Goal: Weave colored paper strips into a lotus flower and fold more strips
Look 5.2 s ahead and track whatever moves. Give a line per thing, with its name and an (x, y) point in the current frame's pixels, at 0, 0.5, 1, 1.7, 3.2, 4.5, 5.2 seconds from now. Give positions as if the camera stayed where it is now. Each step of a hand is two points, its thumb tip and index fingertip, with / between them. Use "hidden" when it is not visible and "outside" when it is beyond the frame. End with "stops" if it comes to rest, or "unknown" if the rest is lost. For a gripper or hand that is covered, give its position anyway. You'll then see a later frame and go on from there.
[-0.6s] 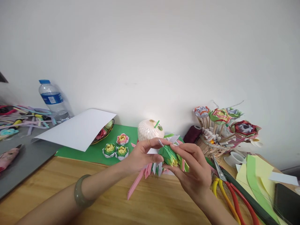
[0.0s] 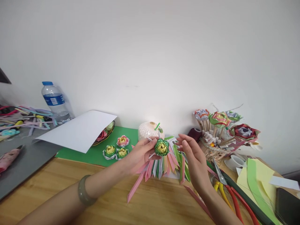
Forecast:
green and yellow paper lotus with white tips: (162, 148) (162, 148) (162, 148) (159, 154) (169, 168) (167, 146) (164, 147)
left hand: (158, 138)/(162, 139) (154, 134)/(160, 137) (158, 138)/(159, 137) (160, 148)/(162, 147) (169, 158)/(166, 158) (168, 152)/(165, 142) (161, 142)/(167, 137)
right hand: (182, 142)/(178, 137) (170, 146)/(167, 144) (168, 147)/(166, 147) (172, 148)/(166, 141) (168, 156)/(169, 158) (176, 142)/(177, 149) (184, 149)/(178, 148)

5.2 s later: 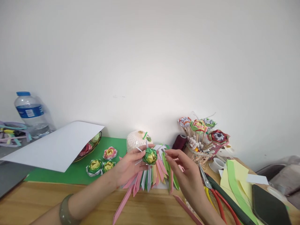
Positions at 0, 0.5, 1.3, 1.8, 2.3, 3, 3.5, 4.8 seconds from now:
green and yellow paper lotus with white tips: (150, 156) (158, 171) (156, 169) (157, 169) (158, 169) (157, 170) (154, 167) (156, 169)
left hand: (147, 151)/(153, 146) (158, 174)/(159, 161) (157, 177)/(158, 162) (148, 168)/(160, 168) (150, 173)/(161, 176) (148, 171)/(160, 176) (151, 178)/(161, 174) (148, 171)/(159, 171)
right hand: (168, 157)/(163, 156) (168, 176)/(164, 168) (162, 173)/(160, 179) (161, 172)/(162, 178) (162, 174)/(164, 183) (163, 177)/(162, 182) (161, 174)/(156, 175) (161, 172)/(160, 180)

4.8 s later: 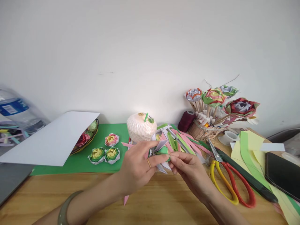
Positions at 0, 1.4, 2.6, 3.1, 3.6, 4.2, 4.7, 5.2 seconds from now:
left hand: (153, 157)/(166, 156) (153, 158)/(168, 158) (164, 163)/(171, 163) (163, 167)/(171, 166) (160, 164)/(168, 162) (161, 165)/(169, 162) (159, 163)/(169, 161) (162, 165)/(171, 162)
right hand: (169, 157)/(168, 164) (168, 161)/(169, 165) (171, 162)/(170, 170) (169, 170)/(173, 172) (169, 163)/(170, 172) (167, 165)/(169, 170) (165, 166)/(167, 168) (166, 167)/(171, 170)

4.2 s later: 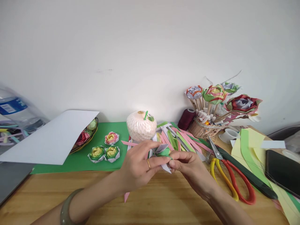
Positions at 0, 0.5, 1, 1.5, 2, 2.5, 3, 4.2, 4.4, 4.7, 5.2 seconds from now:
green and yellow paper lotus with white tips: (163, 154) (163, 154) (164, 154) (163, 154) (163, 160) (163, 168) (162, 168) (160, 162) (161, 153) stops
left hand: (161, 163)/(169, 160) (159, 161)/(169, 159) (162, 163)/(171, 160) (159, 161)/(172, 159) (160, 150)/(166, 153) (162, 155)/(164, 161) (160, 153)/(162, 160) (159, 150)/(166, 153) (161, 154)/(164, 140) (164, 161)/(161, 142) (164, 159)/(158, 144)
right hand: (167, 163)/(169, 168) (165, 164)/(167, 166) (166, 165)/(171, 168) (163, 165)/(171, 168) (174, 155)/(168, 150) (168, 160)/(172, 168) (169, 159)/(166, 161) (179, 145)/(180, 152) (177, 157)/(176, 158) (170, 160)/(169, 157) (169, 161)/(168, 156)

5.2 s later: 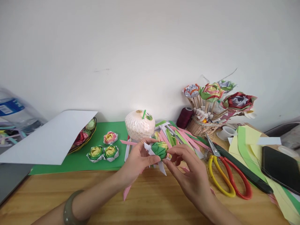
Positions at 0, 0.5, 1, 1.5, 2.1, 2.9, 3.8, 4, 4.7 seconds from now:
green and yellow paper lotus with white tips: (159, 151) (159, 148) (160, 150) (160, 150) (160, 154) (159, 160) (156, 150) (155, 151) (157, 153)
left hand: (162, 157)/(157, 143) (163, 159)/(155, 134) (158, 162)/(148, 124) (159, 157)/(162, 145) (154, 154)/(156, 144) (162, 168)/(164, 149) (158, 153)/(163, 141) (158, 156)/(163, 143) (158, 161)/(166, 156)
right hand: (167, 159)/(166, 154) (166, 156)/(167, 148) (166, 157)/(165, 146) (171, 158)/(164, 148) (173, 156)/(167, 154) (172, 162)/(165, 158) (167, 156)/(164, 162) (169, 155)/(166, 159) (163, 158)/(164, 164)

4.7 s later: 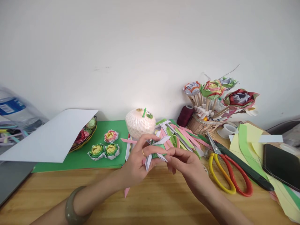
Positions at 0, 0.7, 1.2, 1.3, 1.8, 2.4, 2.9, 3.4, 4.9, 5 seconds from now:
left hand: (159, 159)/(166, 153) (158, 157)/(166, 153) (158, 154)/(161, 148) (158, 155)/(162, 149) (157, 156)/(163, 150) (159, 160)/(164, 152) (158, 158)/(163, 150) (160, 163)/(166, 152) (160, 152)/(161, 143) (160, 152)/(162, 145)
right hand: (163, 155)/(165, 162) (164, 154)/(163, 161) (164, 155)/(162, 158) (163, 154)/(163, 159) (162, 154)/(163, 162) (163, 157)/(167, 165) (163, 154)/(162, 156) (164, 157)/(168, 163) (173, 146)/(170, 151) (169, 152)/(166, 145)

